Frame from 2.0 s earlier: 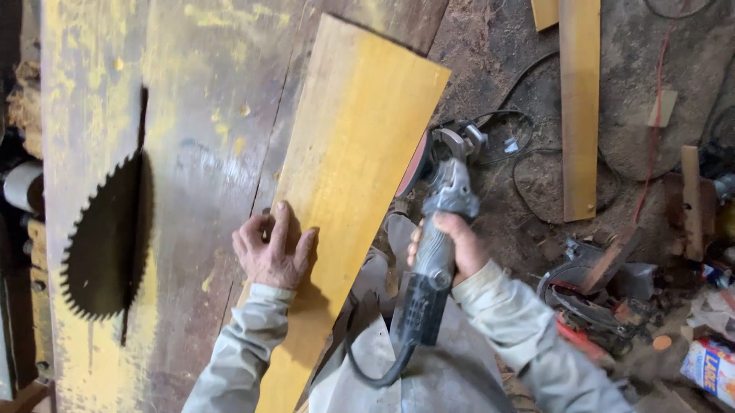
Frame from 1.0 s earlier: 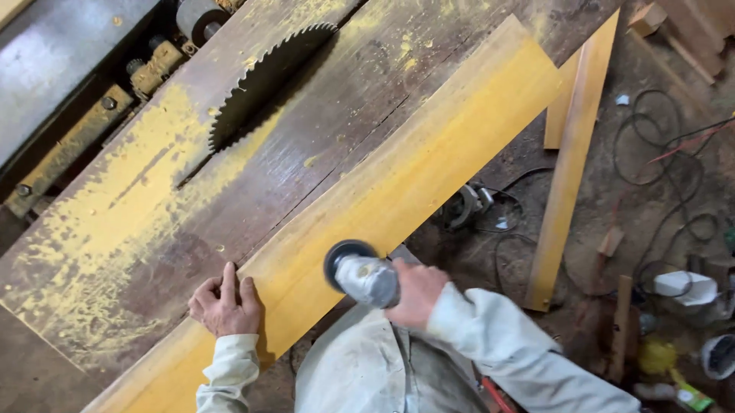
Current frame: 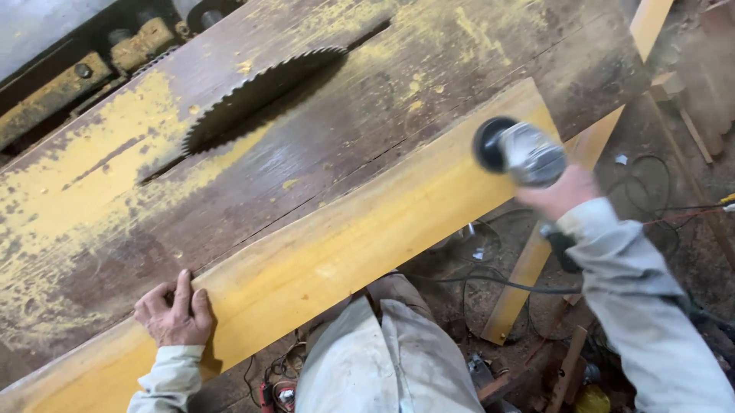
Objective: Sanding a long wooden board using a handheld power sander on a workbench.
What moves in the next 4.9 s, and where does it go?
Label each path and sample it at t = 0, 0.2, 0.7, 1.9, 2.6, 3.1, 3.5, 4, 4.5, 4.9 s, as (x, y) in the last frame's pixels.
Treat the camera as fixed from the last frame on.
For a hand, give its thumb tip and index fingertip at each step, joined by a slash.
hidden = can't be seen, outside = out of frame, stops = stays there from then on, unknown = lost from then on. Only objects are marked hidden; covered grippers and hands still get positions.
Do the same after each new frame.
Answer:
gray handheld power sander: (533, 161) (444, 203) (306, 277) (450, 202) (417, 265) (558, 185) (586, 176) (431, 259) (367, 274) (491, 189)
long wide yellow wooden board: (301, 268) (293, 267) (259, 284) (278, 277) (276, 277) (287, 271) (288, 270) (271, 288) (264, 289) (277, 285)
right hand: (516, 193)/(535, 183) (440, 240)/(464, 221) (316, 311)/(340, 271) (443, 239)/(467, 221) (411, 306)/(439, 278) (536, 212)/(555, 206) (559, 198)/(580, 197) (417, 299)/(457, 270) (366, 315)/(396, 281) (470, 223)/(496, 208)

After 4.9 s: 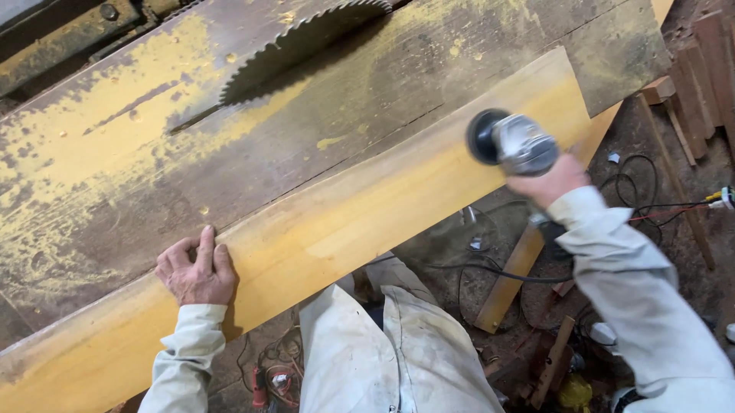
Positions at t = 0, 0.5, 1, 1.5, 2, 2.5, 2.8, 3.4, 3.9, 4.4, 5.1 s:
gray handheld power sander: (525, 151) (593, 140) (414, 227) (367, 276) (547, 193) (630, 142) (557, 151) (239, 303) (251, 298) (399, 246) (248, 329)
long wide yellow wooden board: (304, 243) (311, 239) (296, 243) (292, 247) (314, 235) (323, 238) (304, 240) (178, 307) (259, 263) (274, 258) (258, 269)
left hand: (221, 246)/(213, 231) (216, 248)/(211, 233) (220, 246)/(210, 230) (219, 245)/(207, 229) (216, 246)/(208, 232) (215, 246)/(212, 231) (214, 244)/(207, 228) (52, 354)/(3, 344) outside outside outside
right hand: (503, 184)/(527, 172) (567, 162)/(590, 155) (410, 265)/(441, 237) (372, 313)/(397, 283) (526, 219)/(545, 212) (601, 161)/(618, 152) (534, 177)/(547, 160) (227, 353)/(270, 308) (244, 344)/(274, 306) (379, 277)/(404, 263) (242, 372)/(279, 336)

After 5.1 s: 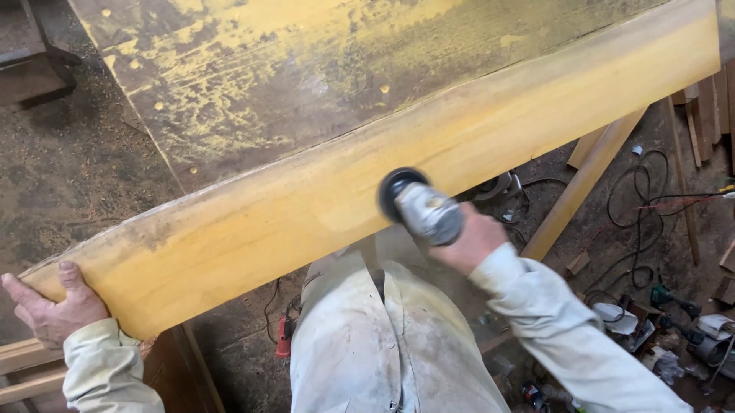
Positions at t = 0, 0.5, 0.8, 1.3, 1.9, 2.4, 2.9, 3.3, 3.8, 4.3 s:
gray handheld power sander: (425, 211) (440, 218) (522, 184) (524, 126) (346, 171) (585, 63) (683, 52) (583, 68) (410, 146) (490, 131)
long wide yellow wooden board: (379, 181) (380, 176) (389, 171) (447, 145) (456, 133) (452, 143) (448, 146) (451, 144) (458, 136) (455, 130)
left hand: (65, 259)/(2, 277) (61, 257)/outside (64, 260)/(1, 274) (186, 222)/(114, 229) (184, 219)/(122, 228) stops
right hand: (426, 248)/(453, 222) (439, 254)/(464, 231) (505, 215)/(524, 200) (505, 156)/(524, 142) (359, 203)/(381, 172) (565, 96)/(585, 84) (650, 70)/(670, 62) (563, 100)/(582, 77) (402, 182)/(422, 160) (480, 171)/(496, 150)

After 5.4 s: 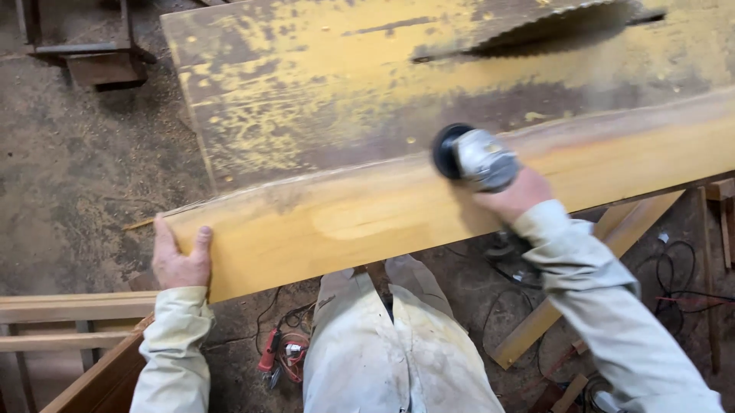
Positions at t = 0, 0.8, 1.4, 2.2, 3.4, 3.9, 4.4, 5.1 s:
gray handheld power sander: (483, 163) (351, 182) (577, 170) (250, 212) (483, 207) (338, 226) (240, 260) (454, 239)
long wide yellow wooden board: (471, 190) (479, 189) (486, 184) (412, 195) (398, 197) (404, 194) (398, 190) (420, 191)
left hand: (206, 228)/(159, 211) (188, 230)/(155, 210) (234, 226)/(196, 202) (261, 266)/(260, 248) (215, 196)/(217, 188) (194, 177)/(230, 186) (214, 181)/(238, 185) (214, 200)/(226, 189)
right hand: (463, 198)/(490, 178) (350, 219)/(376, 191) (551, 190)/(578, 180) (239, 251)/(285, 218) (456, 225)/(490, 216) (315, 269)/(361, 246) (236, 298)/(279, 268) (430, 267)/(455, 255)

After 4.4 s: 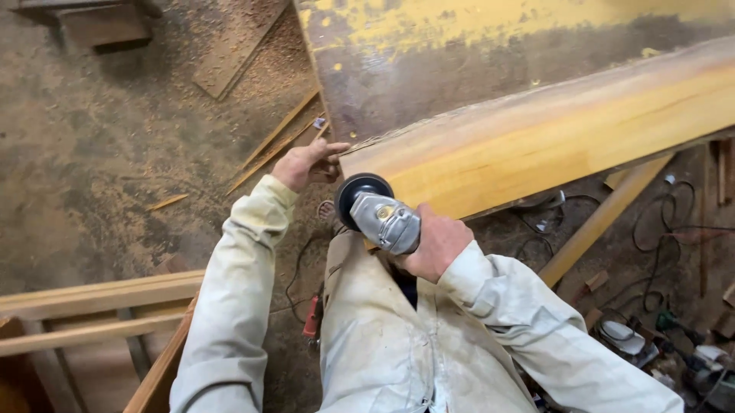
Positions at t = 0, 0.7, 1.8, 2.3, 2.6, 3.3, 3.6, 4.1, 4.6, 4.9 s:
gray handheld power sander: (382, 220) (590, 183) (448, 225) (427, 235) (409, 244) (636, 185) (651, 186) (524, 211) (388, 241) (438, 198)
long wide yellow wooden board: (546, 135) (552, 137) (535, 145) (519, 146) (551, 141) (549, 140) (549, 138) (538, 140) (547, 137) (547, 139)
left hand: (330, 141)/(346, 145) (331, 162)/(335, 149) (337, 157)/(338, 142) (341, 158)/(341, 141) (343, 161)/(343, 143) (319, 169)/(320, 152) (314, 170)/(316, 154) (320, 163)/(321, 147) (305, 145)/(325, 146) (306, 147)/(323, 150)
right hand: (391, 258)/(421, 225) (567, 213)/(585, 199) (443, 261)/(474, 236) (420, 276)/(454, 247) (417, 282)/(446, 254) (611, 206)/(627, 200) (622, 203)/(637, 199) (502, 244)/(531, 230) (399, 279)/(424, 250) (441, 236)/(466, 210)

